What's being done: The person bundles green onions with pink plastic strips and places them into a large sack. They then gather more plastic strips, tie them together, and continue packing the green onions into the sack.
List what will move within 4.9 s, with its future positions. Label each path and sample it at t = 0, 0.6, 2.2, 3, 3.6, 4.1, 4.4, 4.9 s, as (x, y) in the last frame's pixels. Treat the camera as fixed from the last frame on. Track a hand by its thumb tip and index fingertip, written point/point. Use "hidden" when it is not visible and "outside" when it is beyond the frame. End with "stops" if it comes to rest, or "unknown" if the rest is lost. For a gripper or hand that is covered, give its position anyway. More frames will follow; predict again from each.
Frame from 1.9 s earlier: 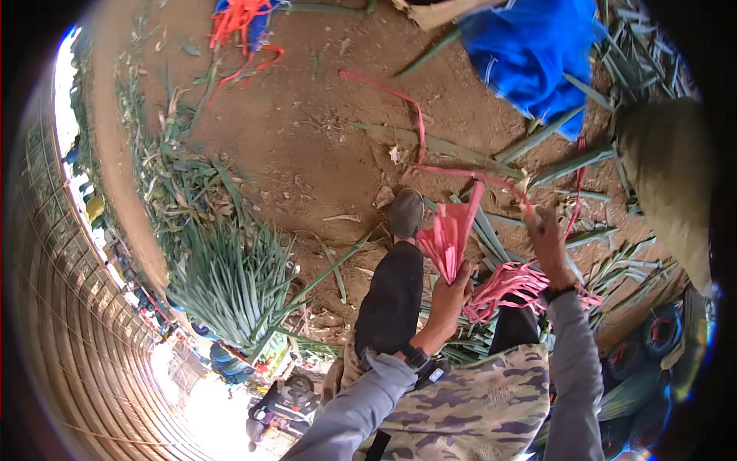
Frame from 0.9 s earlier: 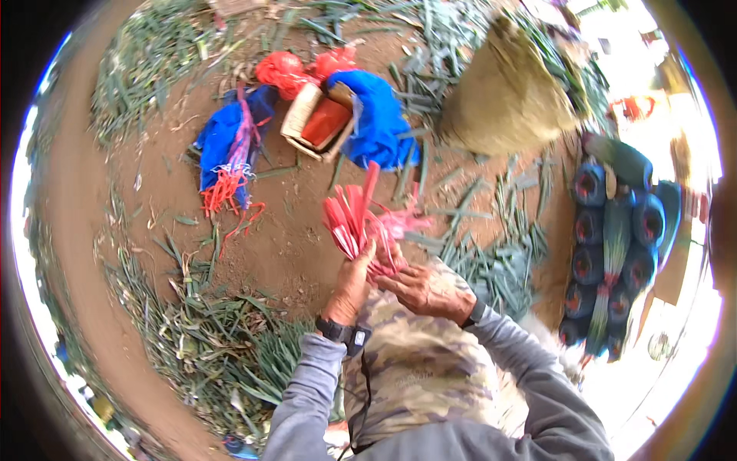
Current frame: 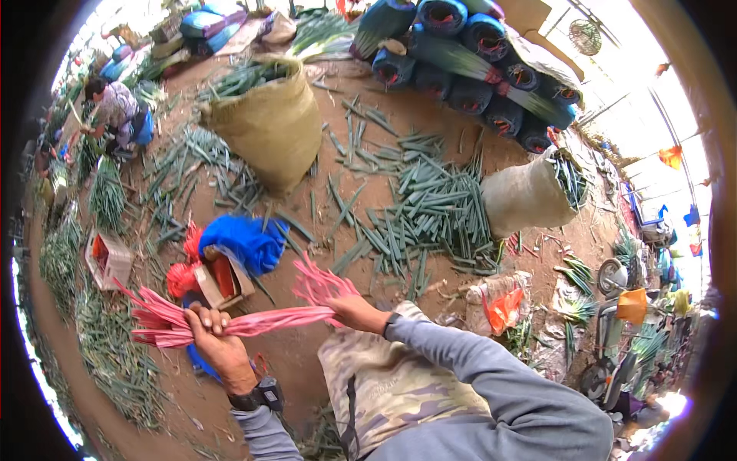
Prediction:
bundle of pink plastic strips: (236, 325) (245, 311) (244, 313) (362, 243) (371, 170) (371, 104) (373, 55) (345, 47)
left hand: (186, 308)/(200, 305) (196, 291)/(209, 290) (189, 308)/(199, 311) (351, 252)/(349, 239) (343, 176)/(354, 162) (364, 117)/(368, 93) (376, 62)/(379, 48) (338, 18)/(346, 23)
right hand: (333, 315)/(333, 307) (351, 287)/(348, 282) (348, 290)/(351, 287) (382, 254)/(385, 248) (404, 180)/(412, 178) (392, 108)/(394, 106) (385, 59)/(385, 57) (377, 53)/(375, 50)

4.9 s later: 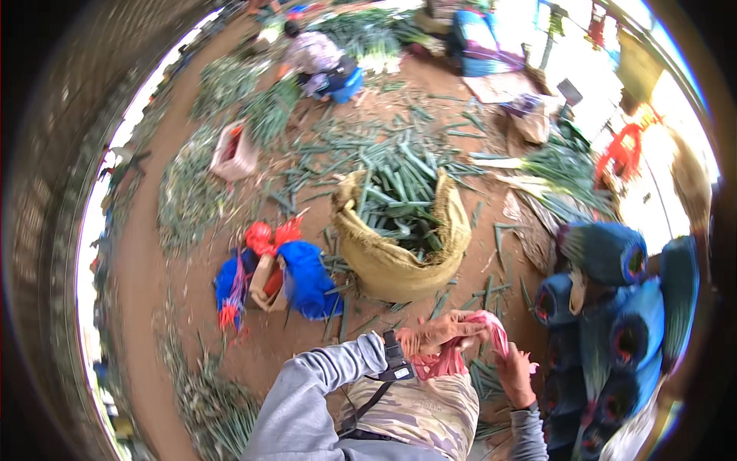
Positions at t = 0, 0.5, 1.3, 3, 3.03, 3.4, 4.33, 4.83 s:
bundle of pink plastic strips: (466, 337) (450, 336) (376, 331) (406, 357) (405, 357) (377, 344) (444, 322) (540, 270)
left hand: (484, 324)/(492, 328) (453, 337)/(452, 323) (382, 346)/(385, 353) (376, 363)/(383, 367) (377, 364)/(384, 367) (375, 354)/(383, 341) (442, 317)/(449, 307) (525, 268)/(532, 259)
right hand: (497, 357)/(503, 350) (472, 350)/(471, 343) (390, 350)/(390, 334) (384, 375)/(382, 350) (384, 374)/(382, 350) (382, 363)/(392, 348) (457, 326)/(444, 310) (551, 269)/(551, 248)

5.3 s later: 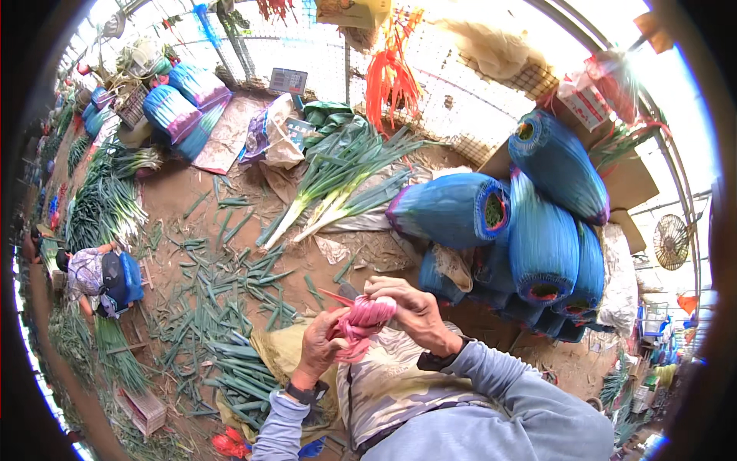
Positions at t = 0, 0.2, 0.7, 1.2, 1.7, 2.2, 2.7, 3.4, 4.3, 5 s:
bundle of pink plastic strips: (362, 320) (342, 289) (266, 244) (303, 249) (312, 233) (306, 228) (269, 232) (268, 201) hidden (256, 182)
bundle of orange-red plastic strips: (389, 83) (389, 83) (389, 83) (393, 77) (399, 78) (398, 96) (446, 17) (341, 295) (306, 224) (242, 223)
left hand: (358, 345)/(348, 319) (326, 311)/(324, 298) (268, 253)/(266, 248) (303, 257)/(299, 255) (309, 239)/(307, 240) (302, 234)/(302, 234) (269, 239)/(268, 238) (276, 227)/(276, 218) (296, 219)/(294, 212) (245, 202)/(245, 206)
right hand: (381, 317)/(370, 305) (365, 284)/(355, 269) (373, 153)/(374, 153) (382, 75)/(390, 67) (391, 66)/(401, 62) (393, 50)/(392, 53) outside (286, 277)/(291, 266) (314, 146)/(312, 127) (270, 208)/(246, 193)

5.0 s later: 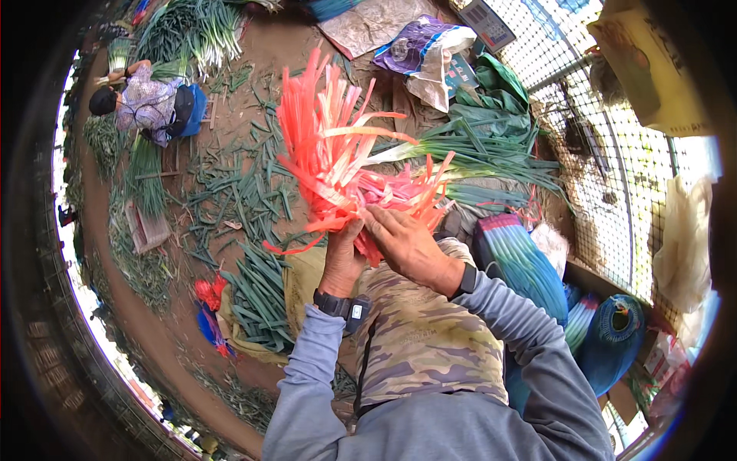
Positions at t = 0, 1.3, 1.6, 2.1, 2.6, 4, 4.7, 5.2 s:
bundle of pink plastic strips: (386, 190) (372, 252) (317, 213) (315, 219) hidden (411, 230) (368, 207) (408, 252)
bundle of orange-red plastic strips: (340, 184) (344, 220) (349, 214) (358, 252) (430, 206) (395, 255) (393, 211) (393, 233)
left hand: (357, 219)/(355, 204) (350, 250)/(343, 228) (346, 233)/(330, 216) (369, 243)/(377, 230) (393, 241)/(394, 223) (414, 245)/(414, 238) (378, 222)/(381, 211) (384, 241)/(395, 217)
right hand: (382, 243)/(366, 209) (461, 160)/(448, 164) (510, 155)/(504, 161) (535, 164)/(516, 162) (493, 176)/(487, 174) (439, 206)/(428, 202) (439, 255)/(428, 242) (412, 216)/(411, 214)

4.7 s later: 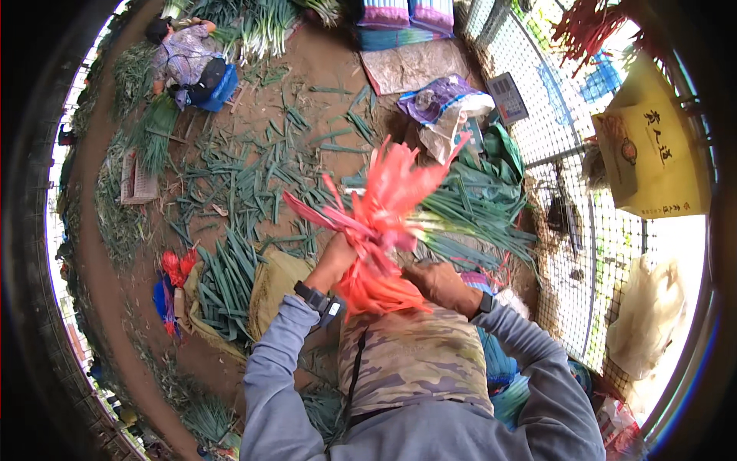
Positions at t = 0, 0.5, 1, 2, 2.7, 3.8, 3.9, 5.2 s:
bundle of pink plastic strips: (357, 228) (381, 275) (306, 231) (273, 26) hidden outside outside (294, 3)
bundle of orange-red plastic strips: (378, 236) (373, 255) (319, 213) (274, 27) (286, 10) outside outside (283, 10)
left hand: (361, 243)/(367, 235) (363, 260)/(378, 242) (298, 220)/(300, 200) (268, 16)/(282, 24) (283, 6)/(287, 12) outside/(275, 5) outside/(274, 5) (281, 7)/(281, 15)
right hand: (408, 283)/(401, 270) (394, 244)/(392, 243) (337, 189)/(332, 187) (276, 18)/(284, 30) outside outside outside outside

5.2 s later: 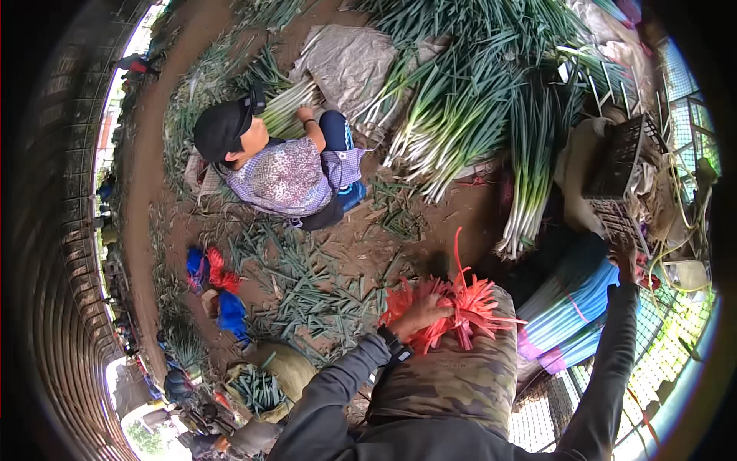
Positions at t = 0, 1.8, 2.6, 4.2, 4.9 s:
bundle of pink plastic strips: (463, 327) hidden (570, 217) hidden hidden
bundle of orange-red plastic strips: (449, 311) (497, 276) (573, 206) (610, 237) (627, 322)
left hand: (450, 312)/(446, 294) (504, 261)/(505, 245) (573, 206)/(563, 190) (613, 201)/(609, 199) (635, 192)/(633, 192)
right hand: (619, 233)/(617, 228) (504, 270)/(514, 233) (600, 199)/(586, 186) (614, 267)/(626, 248) (620, 334)/(624, 333)

